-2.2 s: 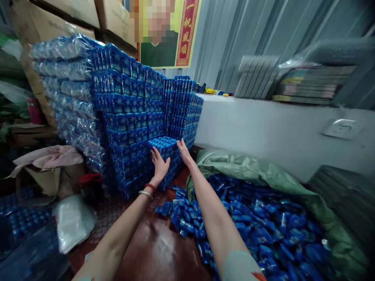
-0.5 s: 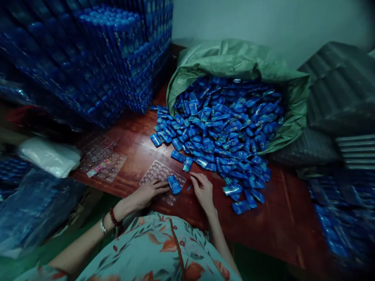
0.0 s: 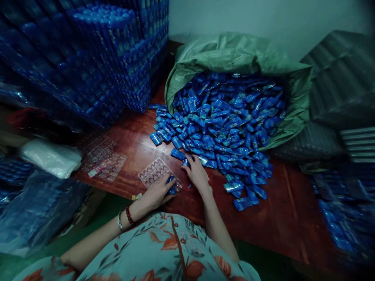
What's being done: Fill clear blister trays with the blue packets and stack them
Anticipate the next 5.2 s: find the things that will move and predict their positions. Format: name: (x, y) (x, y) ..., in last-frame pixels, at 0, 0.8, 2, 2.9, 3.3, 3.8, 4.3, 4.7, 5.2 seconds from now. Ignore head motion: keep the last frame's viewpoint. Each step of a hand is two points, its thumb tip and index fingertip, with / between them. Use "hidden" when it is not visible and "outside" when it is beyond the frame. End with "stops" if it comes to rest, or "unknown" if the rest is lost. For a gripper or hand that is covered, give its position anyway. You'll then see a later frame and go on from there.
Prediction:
clear blister tray: (159, 176) (164, 182) stops
blue packet: (172, 183) (161, 167) (159, 168) (164, 167) stops
blue packet: (186, 162) (196, 178) (173, 172) stops
blue packet: (155, 139) (155, 139) (155, 139) (155, 139) (155, 139) (157, 137) (145, 171) (159, 178) (160, 174)
blue packet: (178, 155) (178, 155) (178, 155) (178, 155) (178, 155) (173, 153) (180, 181) (174, 180) (172, 176)
left hand: (171, 195)/(177, 181) (160, 166)/(159, 162) (154, 172)/(158, 170) (159, 171)/(166, 170) (163, 174)/(169, 172) (163, 140)/(157, 133) (141, 172)/(139, 169) (155, 184)/(161, 179) (161, 186)/(168, 183)
right hand: (185, 165)/(185, 155) (196, 180)/(195, 173) (177, 174)/(175, 173) (177, 173)/(172, 169) (173, 176)/(172, 169) (174, 157)/(174, 147) (186, 186)/(185, 182) (181, 188)/(174, 184) (172, 186)/(168, 180)

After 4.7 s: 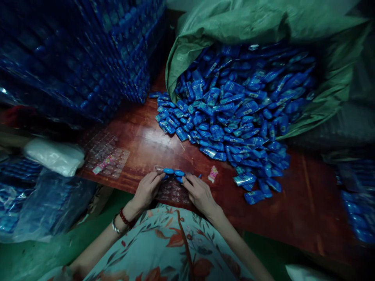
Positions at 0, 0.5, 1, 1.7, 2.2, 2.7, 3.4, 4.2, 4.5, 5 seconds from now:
blue packet: (164, 176) (164, 171) (164, 165) stops
blue packet: (180, 180) (178, 175) (174, 170) stops
blue packet: hidden hidden (181, 134) (151, 152) (161, 175) (164, 170) stops
blue packet: hidden hidden (196, 154) (179, 183) (175, 179) (174, 175) (174, 170) stops
blue packet: hidden hidden hidden hidden hidden hidden (155, 119) (147, 136) (149, 176) (161, 176)
blue packet: hidden hidden hidden hidden hidden hidden (196, 158) (177, 177) (176, 176) (173, 175)
left hand: (160, 181)/(167, 175) (167, 182)/(174, 178) (182, 136)/(182, 129) (151, 150)/(153, 148) (154, 181)/(161, 173) (164, 178)/(172, 173) (169, 131)/(161, 117) (145, 137)/(147, 135) (144, 177)/(149, 172) (153, 179)/(164, 173)
right hand: (188, 183)/(180, 179) (179, 182)/(174, 175) (202, 158)/(201, 155) (183, 189)/(178, 182) (185, 185)/(176, 177) (174, 177)/(170, 172) (202, 167)/(201, 157) (184, 182)/(178, 176) (180, 181)/(174, 181) (176, 179)/(172, 179)

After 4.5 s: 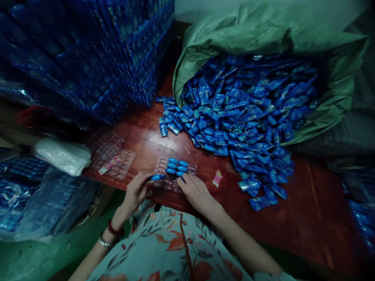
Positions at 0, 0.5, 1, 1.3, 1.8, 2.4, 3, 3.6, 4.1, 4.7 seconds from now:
blue packet: (156, 178) (166, 179) (166, 179) (167, 175) stops
blue packet: hidden hidden hidden hidden (160, 130) (158, 140) (165, 183) (167, 181) (169, 179) hidden
blue packet: hidden hidden hidden hidden (172, 124) (186, 137) (180, 184) (178, 182) (183, 177) (183, 177)
left hand: (150, 178)/(155, 173) (158, 181)/(170, 175) (161, 181)/(169, 175) (157, 180)/(170, 173) (160, 144)/(161, 136) (160, 140)/(156, 136) (157, 189)/(163, 184) (168, 188)/(173, 187) (171, 188)/(173, 188) (187, 177)/(189, 160)
right hand: (185, 184)/(179, 184) (180, 182)/(176, 181) (174, 182)/(172, 181) (179, 172)/(176, 164) (175, 133)/(170, 131) (185, 140)/(183, 131) (190, 191)/(178, 186) (181, 188)/(172, 183) (167, 138)/(163, 135) (212, 146)/(207, 145)

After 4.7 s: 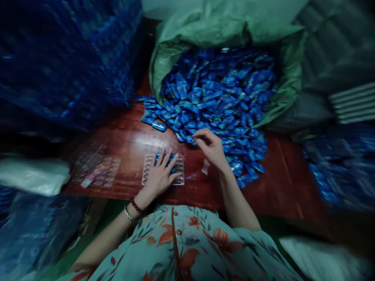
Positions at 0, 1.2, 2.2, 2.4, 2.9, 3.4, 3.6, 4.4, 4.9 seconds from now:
blue packet: (158, 126) (158, 126) (135, 138) (132, 153) (150, 185) (160, 179) (163, 178) (166, 170) (166, 173)
blue packet: hidden hidden (181, 164) (182, 178) (188, 177) (177, 177) (174, 178) (171, 173) (174, 174)
left hand: (177, 170)/(176, 154) (150, 126)/(153, 119) (141, 147)/(142, 139) (136, 154)/(137, 147) (152, 189)/(151, 179) (153, 183)/(160, 173) (156, 183)/(162, 179) (158, 174)/(164, 168) (171, 157)/(171, 143)
right hand: (195, 136)/(191, 136) (194, 133)/(190, 132) (188, 163)/(183, 158) (188, 177)/(185, 169) (187, 182)/(186, 174) (181, 180)/(177, 174) (181, 180)/(178, 175) (174, 177)/(176, 172) (172, 161)/(175, 144)

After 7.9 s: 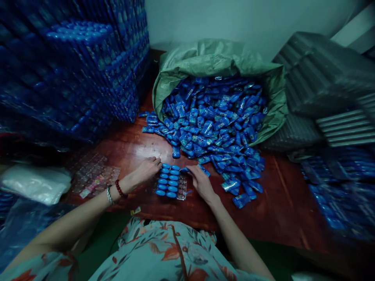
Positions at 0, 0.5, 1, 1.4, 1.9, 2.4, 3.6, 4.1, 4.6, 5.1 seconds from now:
blue packet: (158, 165) (149, 167) stops
blue packet: (176, 152) (176, 152) (161, 150) (148, 147) (152, 173) (155, 169) hidden (149, 172) stops
blue packet: hidden (197, 175) (197, 174) (203, 176) (184, 177) (182, 174) (177, 172) stops
blue packet: hidden hidden hidden hidden hidden hidden (188, 152) (140, 178) (149, 179) (149, 178)
blue packet: hidden hidden hidden (201, 171) (201, 171) (201, 171) (187, 185) (178, 178) (178, 178) (178, 175)
left hand: (157, 167)/(158, 168) (159, 160)/(164, 157) unknown
right hand: (192, 173)/(185, 167) (200, 168)/(194, 163) (198, 179)/(201, 169) (206, 181)/(205, 175) (189, 181)/(184, 176) (185, 178)/(177, 176) (191, 190)/(188, 184) (183, 182)/(177, 183) (179, 184)/(176, 174) (148, 186)/(143, 176)

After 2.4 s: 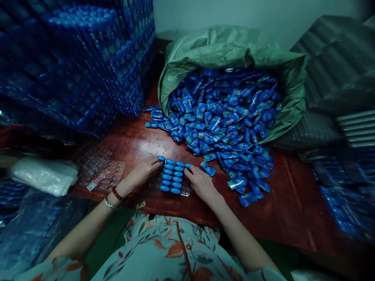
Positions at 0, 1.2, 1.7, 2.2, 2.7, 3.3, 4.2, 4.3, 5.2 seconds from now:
blue packet: hidden (194, 149) (145, 173) (154, 175) stops
blue packet: (207, 169) (193, 182) (183, 175) stops
blue packet: hidden hidden hidden hidden hidden (175, 133) (148, 145) (146, 146) (151, 179)
left hand: (158, 167)/(165, 167) (187, 146)/(191, 148) (142, 175)/(144, 172) (149, 176)/(154, 173) (149, 176)/(155, 175) (174, 145)/(179, 136) (147, 149)/(148, 143) (144, 149)/(144, 145) (145, 186)/(155, 177)
right hand: (190, 175)/(182, 173) (197, 187)/(194, 182) (188, 179)/(182, 179) (184, 180)/(181, 171) (153, 182)/(148, 172) (190, 147)/(191, 135) (192, 160)/(191, 149) (191, 160)/(191, 149) (202, 163)/(203, 158)

